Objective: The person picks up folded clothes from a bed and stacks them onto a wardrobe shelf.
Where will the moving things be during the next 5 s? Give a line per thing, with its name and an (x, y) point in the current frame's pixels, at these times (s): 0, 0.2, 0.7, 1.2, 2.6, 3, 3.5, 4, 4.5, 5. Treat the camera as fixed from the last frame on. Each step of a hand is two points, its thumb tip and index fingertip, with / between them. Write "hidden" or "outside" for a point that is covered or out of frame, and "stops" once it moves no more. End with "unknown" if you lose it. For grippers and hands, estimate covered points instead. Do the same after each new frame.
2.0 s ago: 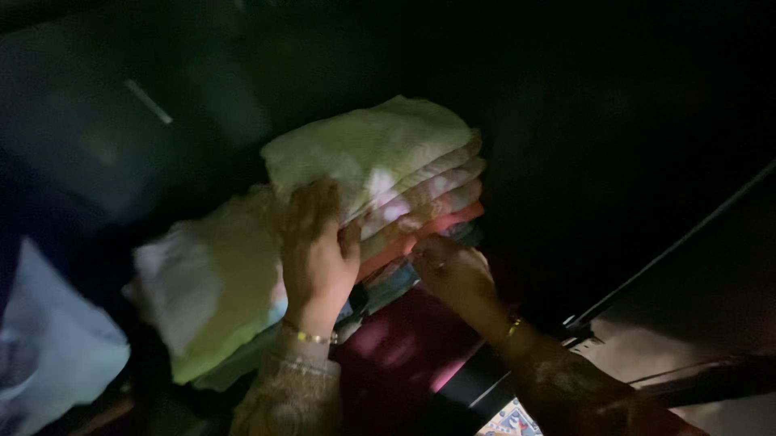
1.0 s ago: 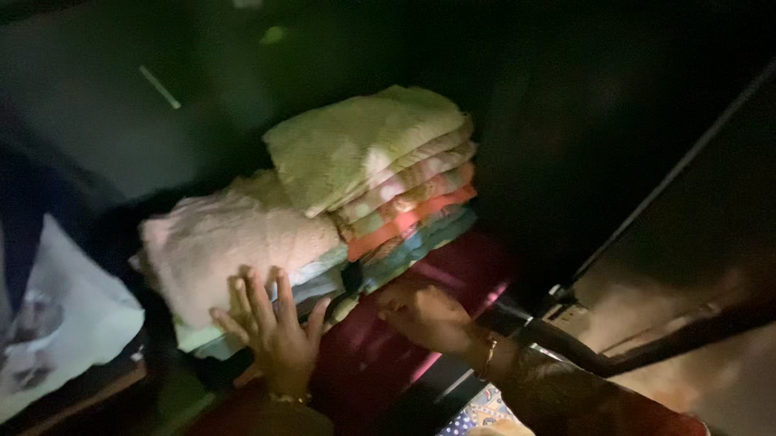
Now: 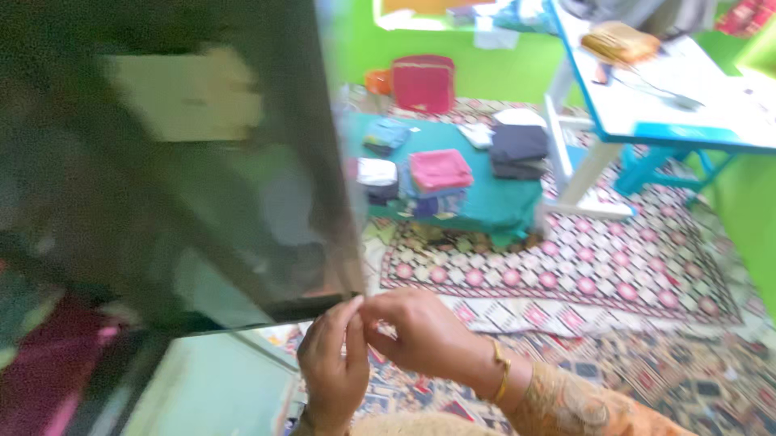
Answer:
folded peach-pink top: hidden (321, 113) (321, 113) (321, 113) (321, 113) (321, 113) (321, 113) (341, 138) (326, 110) (318, 92)
left hand: (354, 314)/(354, 299) (442, 268)/(446, 258) (455, 202)/(463, 201) (459, 162)/(466, 162) (319, 130)/(327, 136) (318, 127)/(328, 134) (324, 160)/(331, 165) (344, 181)/(350, 187) (327, 152)/(338, 162) (317, 126)/(315, 129)
right hand: (366, 333)/(363, 321) (451, 281)/(447, 274) (461, 217)/(458, 205) (471, 172)/(464, 163) (320, 118)/(319, 120) (318, 118)/(316, 121) (362, 161)/(368, 165) (368, 171)/(368, 180) (342, 142)/(342, 144) (353, 136)/(340, 142)

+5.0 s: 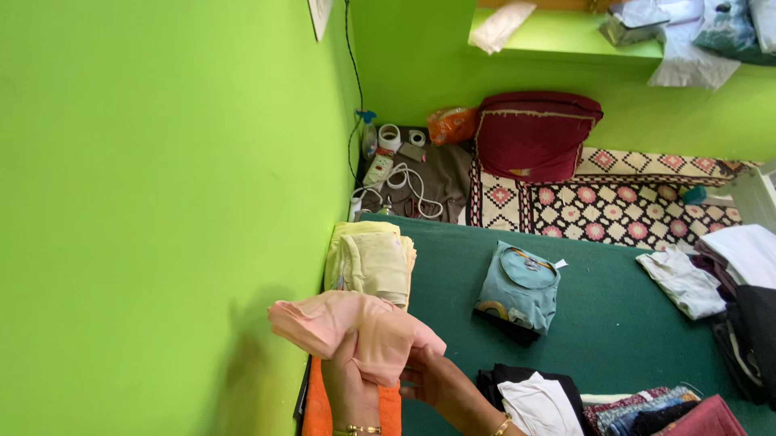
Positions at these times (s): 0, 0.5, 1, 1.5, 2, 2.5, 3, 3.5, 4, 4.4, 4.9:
folded peach-pink top: (360, 329) (436, 433) outside outside hidden hidden hidden hidden hidden hidden hidden
left hand: (352, 327)/(346, 307) outside/(349, 412) outside outside outside outside unknown
right hand: (424, 348)/(396, 349) (493, 310)/(443, 311) outside outside outside outside unknown

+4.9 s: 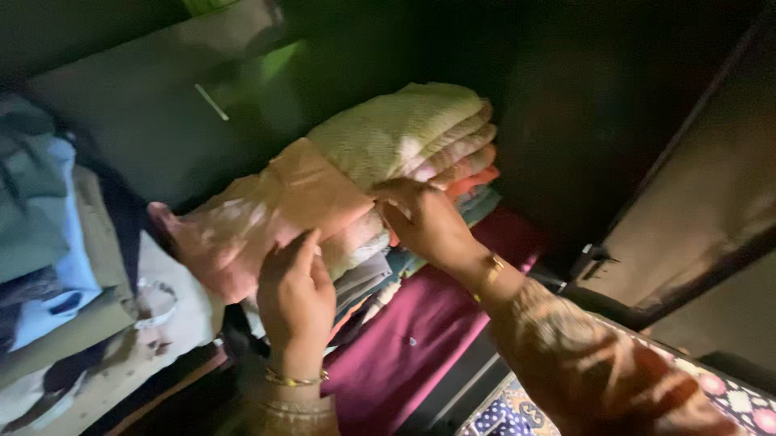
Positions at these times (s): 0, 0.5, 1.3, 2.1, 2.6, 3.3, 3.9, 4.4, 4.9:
folded peach-pink top: (267, 216) (288, 214) stops
left hand: (316, 258)/(319, 231) (626, 373)/(629, 361) outside outside outside (774, 193)/outside (767, 221)/(767, 225) (743, 224)/(739, 231) (727, 205)/(719, 214)
right hand: (389, 210)/(375, 191) (664, 382)/(642, 353) outside outside outside outside (758, 201)/(758, 175) (753, 183)/(738, 173) (760, 179)/(739, 171)

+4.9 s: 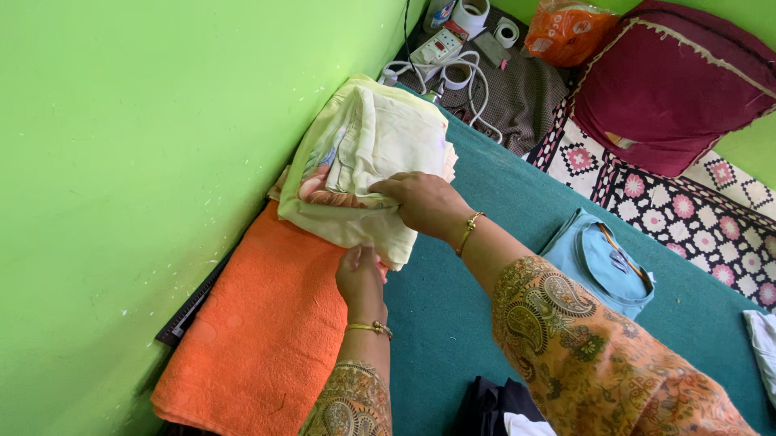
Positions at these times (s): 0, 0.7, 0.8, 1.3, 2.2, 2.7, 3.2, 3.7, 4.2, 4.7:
folded pale green floral garment: (382, 151) (366, 171) (359, 178) (312, 294) hidden hidden hidden hidden hidden hidden
left hand: (371, 242)/(374, 244) (341, 200)/(342, 189) (337, 204)/(331, 185) (264, 330)/(273, 284) unknown
right hand: (399, 205)/(370, 186) (405, 207)/(398, 202) (423, 210)/(395, 220) (469, 222)/(377, 197) unknown

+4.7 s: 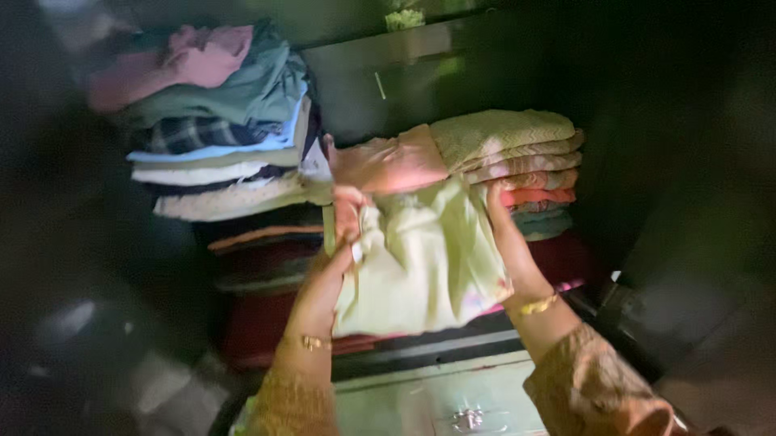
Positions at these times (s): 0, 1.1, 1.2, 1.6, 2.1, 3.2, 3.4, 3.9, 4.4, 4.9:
folded pale green floral garment: (415, 257) (390, 143) (389, 144) (388, 140) (368, 145) hidden hidden hidden hidden hidden
left hand: (352, 232)/(367, 228) (354, 137)/(349, 120) (369, 134)/(364, 124) (377, 137)/(364, 128) (367, 200)/(376, 190) outside outside outside outside outside
right hand: (497, 187)/(445, 193) (413, 122)/(416, 94) (402, 123)/(400, 101) (396, 139)/(403, 136) (431, 196)/(433, 187) outside unknown

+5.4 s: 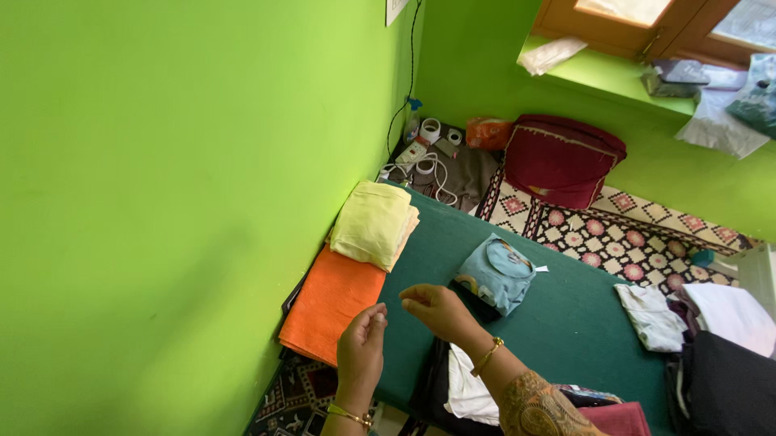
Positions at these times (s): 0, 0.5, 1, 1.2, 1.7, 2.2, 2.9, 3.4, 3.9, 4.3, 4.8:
folded plain lime-yellow cloth: (372, 223) (372, 223) (372, 223) (409, 226) (399, 226) (381, 250) (393, 315) outside outside outside outside
left hand: (383, 312)/(386, 306) (321, 337)/(317, 333) (382, 340)/(381, 335) (396, 319)/(395, 316) (392, 291)/(403, 290) (384, 275)/(370, 270) (365, 346)/(345, 324) outside outside outside outside
right hand: (406, 307)/(405, 300) (421, 316)/(421, 315) (435, 248)/(437, 253) (435, 238)/(442, 247) (410, 246)/(406, 250) (420, 267)/(403, 274) (484, 230)/(416, 236) (455, 343)/(363, 353) outside outside outside

